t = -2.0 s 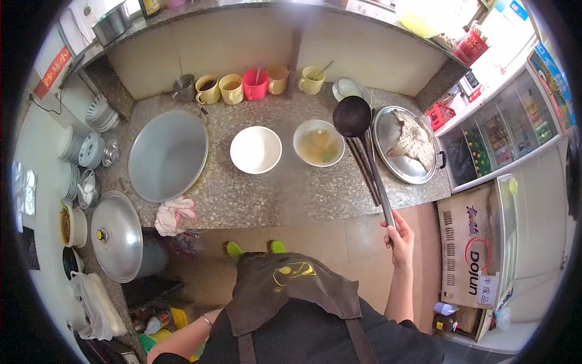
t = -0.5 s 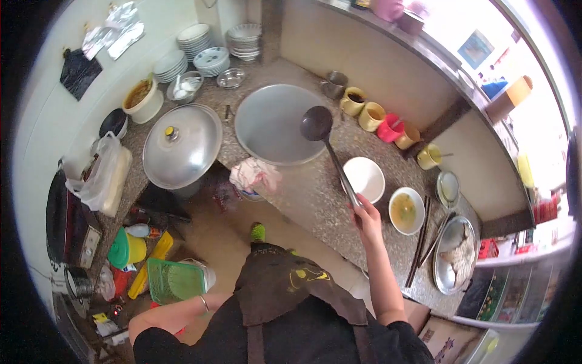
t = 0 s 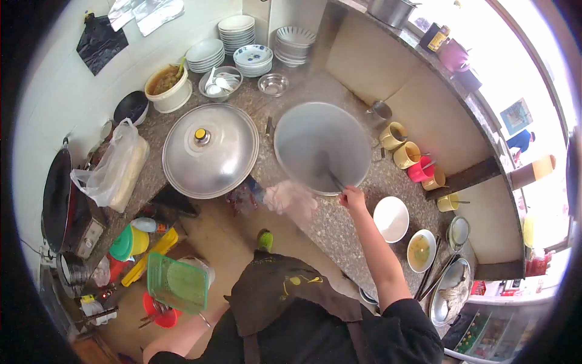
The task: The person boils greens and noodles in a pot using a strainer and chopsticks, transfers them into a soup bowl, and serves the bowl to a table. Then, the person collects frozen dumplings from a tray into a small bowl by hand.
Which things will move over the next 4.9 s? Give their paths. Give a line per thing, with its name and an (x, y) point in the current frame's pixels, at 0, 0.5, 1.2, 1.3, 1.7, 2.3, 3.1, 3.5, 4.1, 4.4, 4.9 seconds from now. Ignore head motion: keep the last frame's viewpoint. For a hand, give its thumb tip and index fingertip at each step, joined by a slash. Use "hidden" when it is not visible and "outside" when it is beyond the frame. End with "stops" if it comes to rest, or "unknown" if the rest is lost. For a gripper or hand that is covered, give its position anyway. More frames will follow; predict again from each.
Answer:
black long-handled ladle: (329, 172) (376, 174) (440, 269) (446, 266) (454, 248) stops
bunch of green lettuce: hidden hidden hidden hidden hidden hidden (357, 233) (352, 237) (382, 235) (376, 238) (365, 267)
right hand: (343, 191)/(341, 186) (404, 268)/(400, 255) (407, 338)/(417, 330) (412, 336)/(422, 329) (425, 298)/(434, 293) (379, 307)/(385, 299) (356, 243)/(370, 237) (354, 236)/(365, 230) (393, 242)/(394, 238) (385, 243)/(384, 240) (368, 259)/(363, 255)

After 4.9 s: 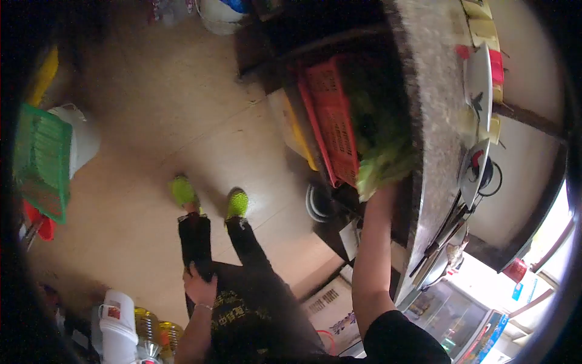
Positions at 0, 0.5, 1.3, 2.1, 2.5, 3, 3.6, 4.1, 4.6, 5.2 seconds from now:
bunch of green lettuce: (387, 159) (392, 319) (444, 308) hidden hidden hidden hidden hidden hidden hidden
steel pot lid: (442, 249) (442, 249) (454, 261) (510, 263) (475, 279) (474, 285) (484, 317) hidden hidden hidden
stained beige cloth: (455, 257) (455, 257) (463, 269) (521, 258) (480, 282) (479, 290) (488, 317) hidden hidden hidden
left hand: (213, 276)/(192, 263) (196, 302)/(185, 295) (462, 276)/(469, 270) (529, 257)/(535, 246) (474, 271)/(480, 261) (462, 275)/(470, 266) outside (155, 363)/(154, 355) (114, 264)/(121, 260) (74, 227)/(79, 239)
right hand: (398, 145)/(389, 134) (414, 302)/(402, 287) (445, 311)/(443, 307) (448, 284)/(454, 281) (433, 312)/(434, 308) (419, 322)/(420, 317) (467, 318)/(470, 311) unknown

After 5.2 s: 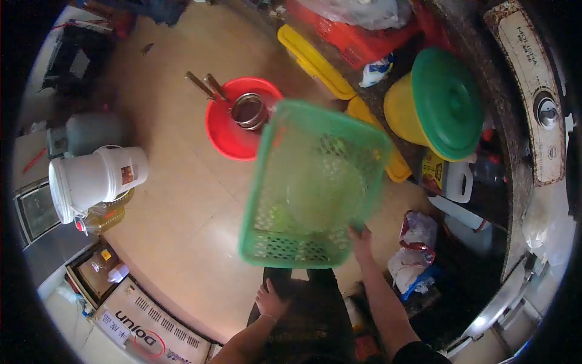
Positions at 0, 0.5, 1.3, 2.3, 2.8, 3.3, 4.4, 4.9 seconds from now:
green plastic basket: (314, 185) (250, 115) stops
yellow plastic box lid: (386, 146) (386, 146) (376, 139) (378, 138) (374, 134) (342, 98) stops
silver foil bag: hidden hidden hidden hidden hidden (382, 154) (425, 359) hidden
left hand: (291, 299)/(268, 280) (290, 288)/(272, 272) (289, 282)/(273, 265) (293, 278)/(276, 264) (291, 280)/(276, 264) (290, 279)/(275, 264) (366, 349)/(368, 318) outside
right hand: (348, 226)/(350, 221) (319, 161)/(320, 153) (400, 177)/(400, 179) (406, 182)/(405, 177) (399, 182)/(399, 173) (374, 149)/(378, 144) outside unknown

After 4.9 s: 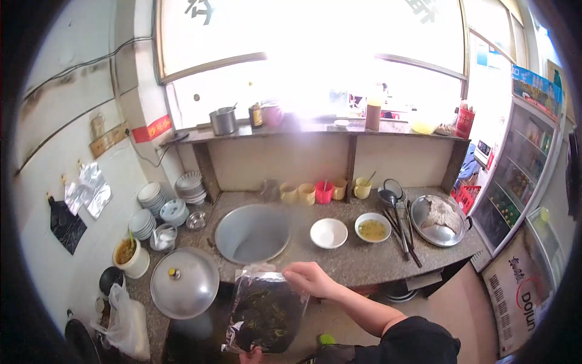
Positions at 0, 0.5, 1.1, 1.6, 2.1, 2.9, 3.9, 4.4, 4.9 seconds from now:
silver foil bag: (266, 311) (235, 228) (234, 222) (231, 224) (230, 223) (246, 219) (238, 212) stops
left hand: (256, 344)/(252, 335) (227, 262)/(226, 263) (228, 232)/(225, 234) (229, 229)/(224, 231) (228, 230)/(224, 231) (238, 225)/(232, 223) (232, 227)/(223, 226) (233, 227)/(226, 223) (235, 226)/(228, 224)
right hand: (286, 277)/(282, 273) (328, 126)/(328, 117) (361, 226)/(360, 221) (352, 239)/(352, 233) (347, 240)/(346, 234) (259, 216)/(253, 211) (258, 211)/(254, 209) stops

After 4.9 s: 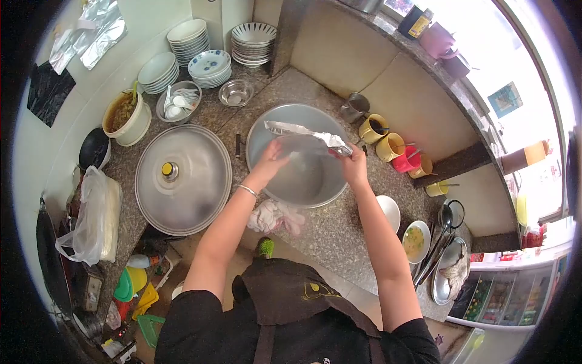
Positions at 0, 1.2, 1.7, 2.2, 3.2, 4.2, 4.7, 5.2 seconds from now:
silver foil bag: (308, 140) (310, 146) (312, 149) (308, 147) (320, 135) (317, 141) (291, 130) (302, 117)
left hand: (291, 159)/(282, 141) (277, 151)/(274, 140) (278, 147)/(278, 137) (273, 138)/(267, 137) (295, 143)/(295, 136) (300, 150)/(299, 146) (286, 147)/(287, 143) (290, 140)/(288, 136)
right hand: (341, 154)/(336, 147) (336, 159)/(332, 157) (340, 158)/(336, 160) (341, 159)/(336, 157) (351, 153)/(347, 151) (353, 158)/(357, 149) (346, 155)/(345, 152) (341, 162)/(345, 157)

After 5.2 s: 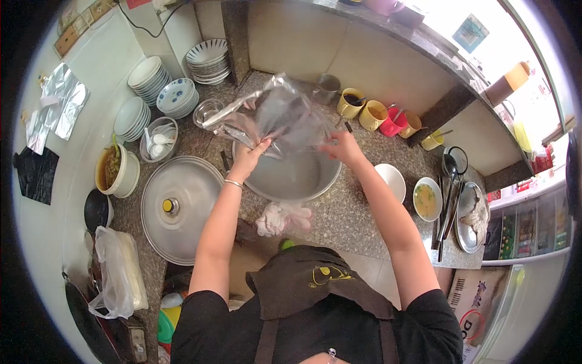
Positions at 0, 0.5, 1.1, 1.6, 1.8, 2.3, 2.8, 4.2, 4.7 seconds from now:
silver foil bag: (273, 116) (276, 126) (288, 116) (280, 116) (283, 118) (286, 126) (290, 123) (289, 120) (310, 110)
left hand: (268, 142)/(266, 138) (276, 142)/(272, 141) (280, 144)/(278, 140) (269, 147)/(266, 144) (273, 149)/(269, 144) (276, 148)/(271, 143) (279, 148)/(276, 143) (288, 151)/(287, 148) (316, 147)/(313, 147)
right hand: (324, 146)/(327, 140) (317, 142)/(320, 143) (310, 147)/(315, 148) (304, 143)/(306, 141) (299, 146)/(303, 146) (308, 148)/(310, 146) (316, 148)/(316, 146) (319, 168)/(313, 167) (320, 148)/(317, 139)

